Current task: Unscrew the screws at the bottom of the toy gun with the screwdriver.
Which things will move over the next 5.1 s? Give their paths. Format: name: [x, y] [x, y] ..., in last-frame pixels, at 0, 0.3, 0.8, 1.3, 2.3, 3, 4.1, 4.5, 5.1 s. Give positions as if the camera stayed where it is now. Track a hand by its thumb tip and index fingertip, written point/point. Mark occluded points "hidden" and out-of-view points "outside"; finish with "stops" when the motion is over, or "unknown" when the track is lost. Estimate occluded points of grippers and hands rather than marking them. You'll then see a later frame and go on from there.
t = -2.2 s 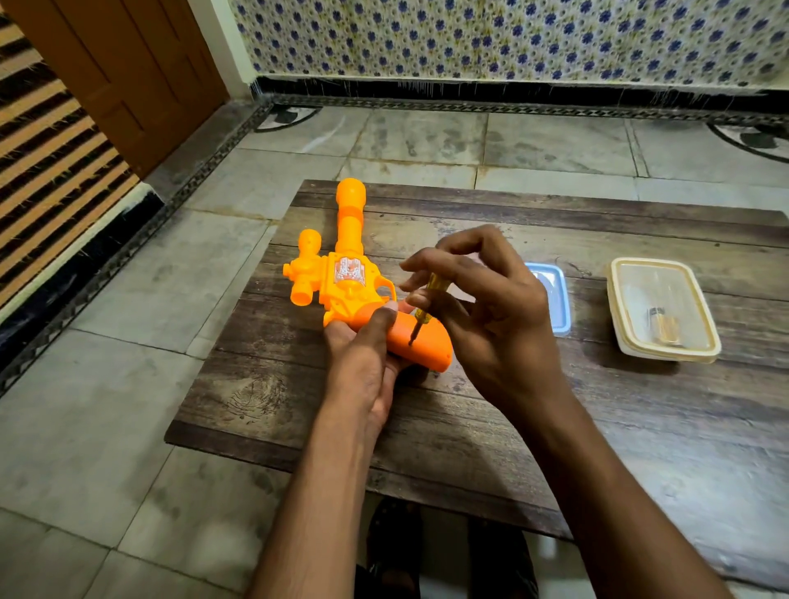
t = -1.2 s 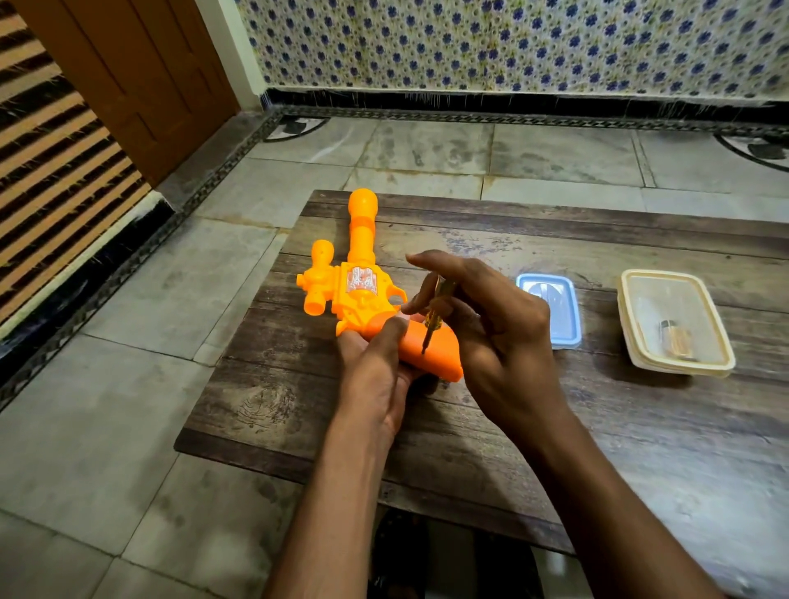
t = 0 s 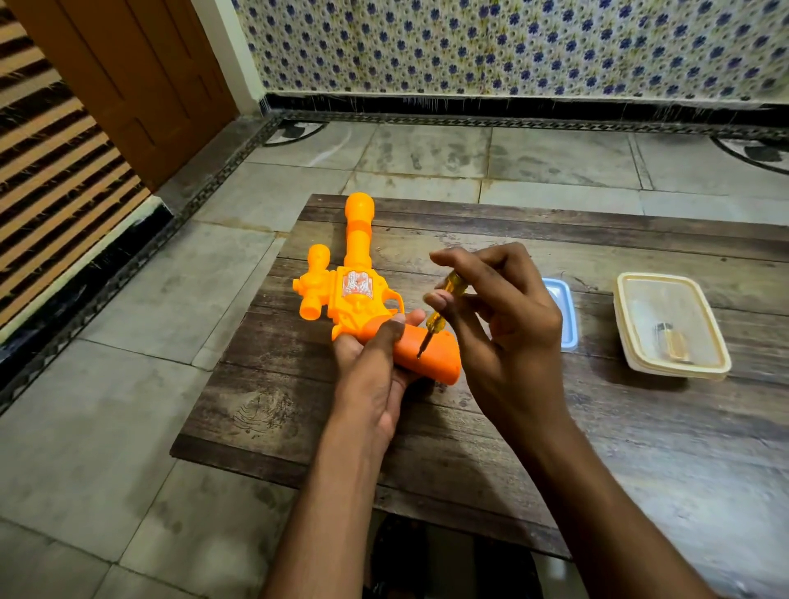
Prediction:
right hand: [441, 286]/[439, 247] [436, 290]/[431, 260] [433, 289]/[431, 258] [460, 295]/[445, 243] [443, 285]/[439, 248] [454, 289]/[446, 249] [445, 289]/[443, 254] [452, 287]/[448, 248] [442, 288]/[449, 243]

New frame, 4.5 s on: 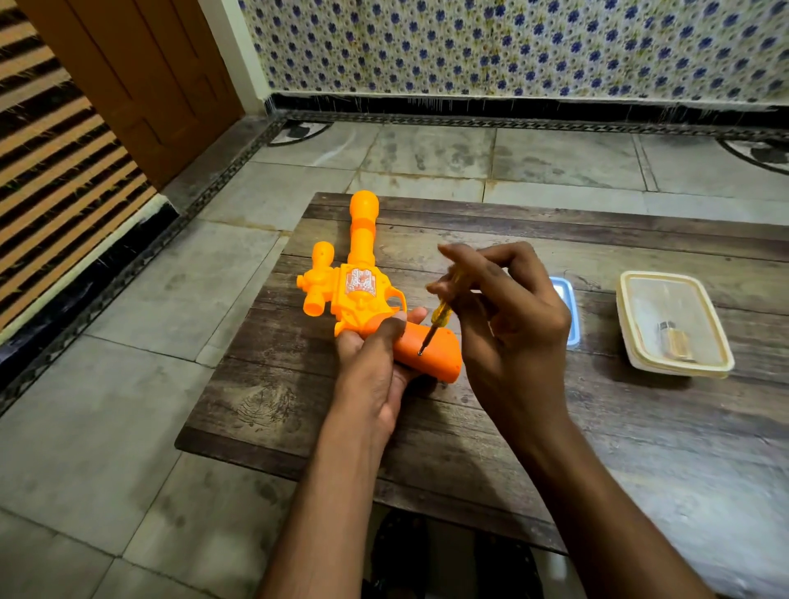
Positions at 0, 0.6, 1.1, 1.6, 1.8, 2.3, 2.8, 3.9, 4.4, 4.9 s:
right hand: [454, 282]/[451, 243] [445, 283]/[452, 239] [450, 292]/[443, 235] [429, 291]/[440, 252] [463, 286]/[453, 240] [430, 293]/[433, 254] [446, 285]/[446, 235] [439, 290]/[447, 244] [447, 288]/[454, 247] [447, 289]/[455, 247]

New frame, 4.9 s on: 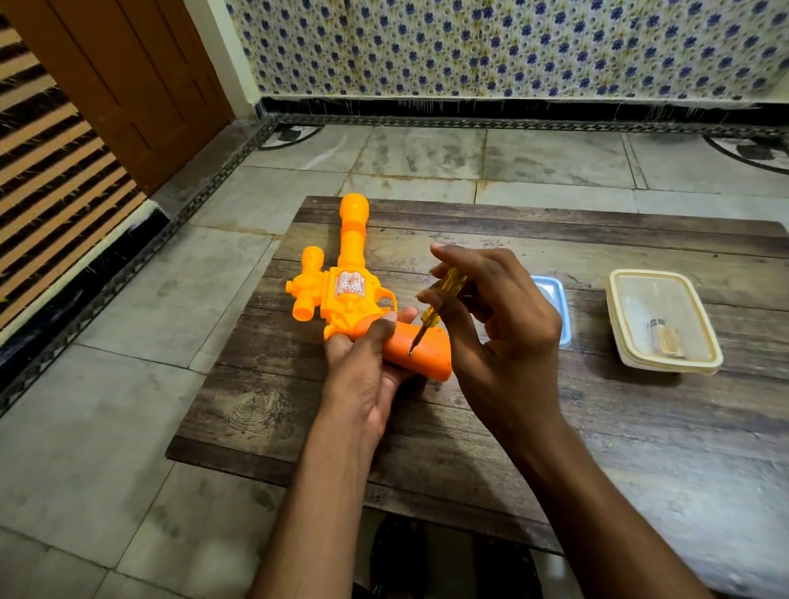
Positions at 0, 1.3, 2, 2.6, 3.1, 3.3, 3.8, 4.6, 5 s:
orange toy gun: [350, 291] [351, 291] [350, 292] [349, 292] [333, 295] [328, 297] [323, 291] [407, 250] [406, 250]
orange battery cover: [420, 350] [421, 350] [421, 350] [420, 347] [398, 354] [393, 356] [385, 352] hidden hidden
small silver screw: [409, 354] [409, 355] [408, 355] [407, 351] [384, 357] [381, 359] [373, 356] hidden hidden
left hand: [399, 315]/[382, 295] [399, 316]/[384, 298] [398, 317]/[383, 295] [397, 317]/[381, 299] [377, 320]/[366, 296] [370, 320]/[362, 301] [362, 314]/[349, 293] [422, 300]/[401, 261] [418, 298]/[400, 264]
right hand: [437, 291]/[443, 248] [441, 289]/[461, 243] [442, 293]/[447, 232] [456, 284]/[467, 238] [448, 306]/[429, 294] [429, 324]/[423, 311] [436, 335]/[423, 319] [433, 337]/[415, 336] [414, 347]/[395, 323]

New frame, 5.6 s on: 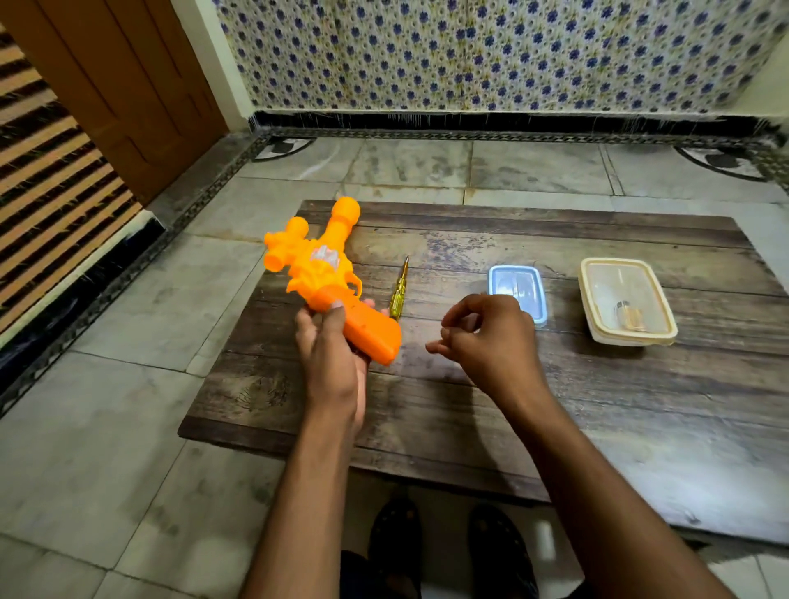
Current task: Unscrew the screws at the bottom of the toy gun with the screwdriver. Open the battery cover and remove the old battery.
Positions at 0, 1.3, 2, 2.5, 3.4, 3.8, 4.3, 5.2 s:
orange toy gun: [325, 267] [334, 306] [335, 301] [334, 299] [337, 303] [335, 303] [335, 303] [319, 303]
yellow screwdriver: [399, 291] [399, 291] [399, 291] [399, 291] [399, 291] [399, 291] [399, 291] [390, 305]
orange battery cover: [376, 332] [389, 358] [372, 345] [372, 368] [501, 378] [505, 385] [500, 393] [536, 392]
AA battery: hidden hidden hidden [393, 339] [392, 345] [391, 346] [391, 347] [375, 343]
left hand: [340, 302]/[335, 289] [353, 329]/[346, 333] [359, 322]/[347, 322] [360, 318]/[346, 326] [361, 323]/[346, 321] [360, 324]/[344, 323] [360, 324]/[343, 324] [350, 325]/[340, 330]
right hand: [448, 336]/[443, 333] [427, 356]/[434, 343] [392, 357]/[385, 315] [389, 383]/[391, 384] [510, 377]/[499, 368] [508, 392]/[500, 369] [476, 362]/[477, 342] [415, 320]/[414, 316]

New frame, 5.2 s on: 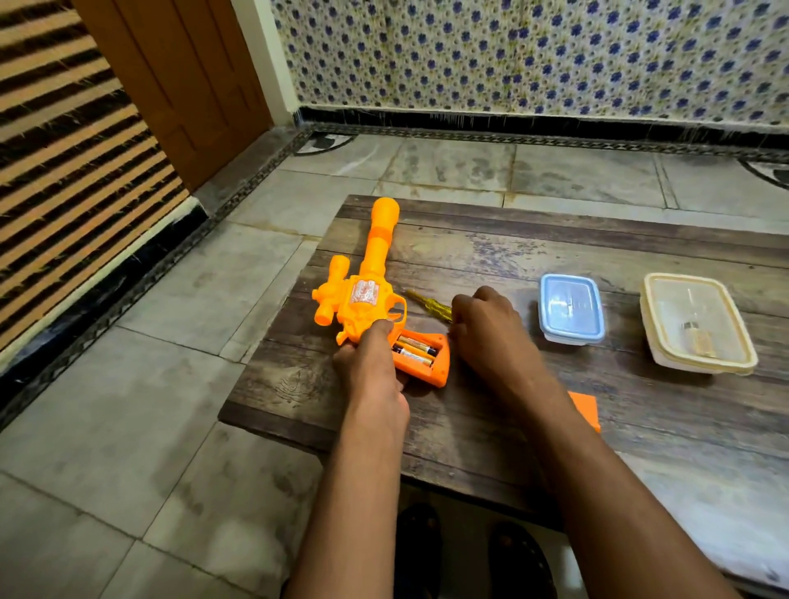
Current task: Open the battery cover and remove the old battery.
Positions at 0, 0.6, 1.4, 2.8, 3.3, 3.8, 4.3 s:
orange toy gun: [365, 299] [378, 296] [378, 296] [391, 294] stops
yellow screwdriver: [434, 306] [469, 301] [459, 305] [414, 263] [407, 264] [419, 253] [442, 277]
AA battery: [418, 345] [436, 340] [437, 340] [441, 349] [439, 350] [440, 345] [438, 337]
AA battery: [413, 356] [432, 350] [433, 350] [440, 358] [440, 358] [441, 356] [434, 353]
left hand: [394, 324]/[384, 328] [415, 319]/[391, 321] [417, 320]/[393, 320] [419, 325]/[411, 313] stops
right hand: [461, 324]/[459, 320] [506, 300]/[498, 277] [484, 287]/[490, 274] [410, 267]/[415, 293] [412, 267]/[412, 289] [420, 259]/[418, 285] [445, 289]/[451, 289]

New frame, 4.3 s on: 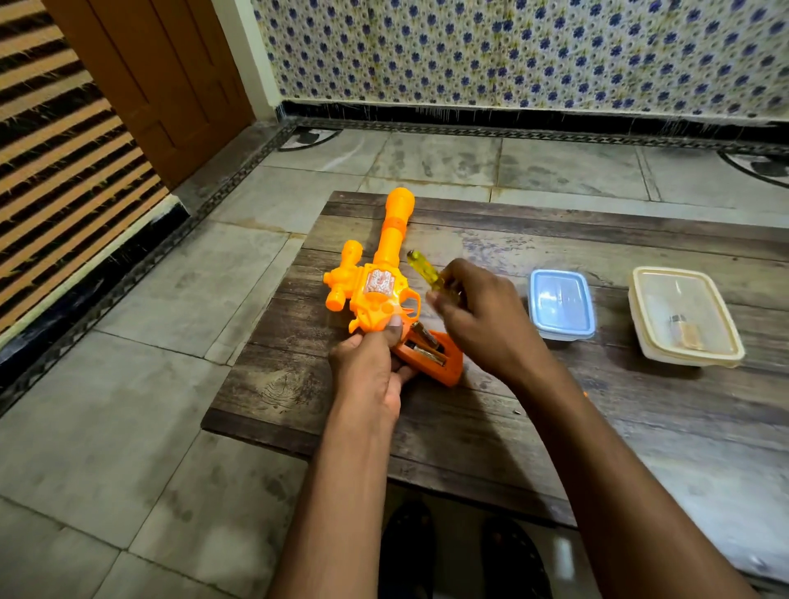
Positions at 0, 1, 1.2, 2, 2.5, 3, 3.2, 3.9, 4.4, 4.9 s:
yellow screwdriver: [430, 275] [444, 289] [450, 286] [471, 297] [464, 303] [460, 304] [461, 304] [490, 318] [504, 317] [487, 278]
AA battery: [428, 337] hidden hidden hidden hidden hidden hidden [463, 306] stops
right hand: [434, 288]/[440, 288] [451, 302]/[458, 298] [447, 293]/[457, 292] [450, 302]/[459, 305] [442, 307]/[466, 266] [436, 314]/[454, 257] [435, 314]/[459, 260] [460, 306]/[508, 292] [487, 299]/[531, 297] [473, 292]/[469, 259]

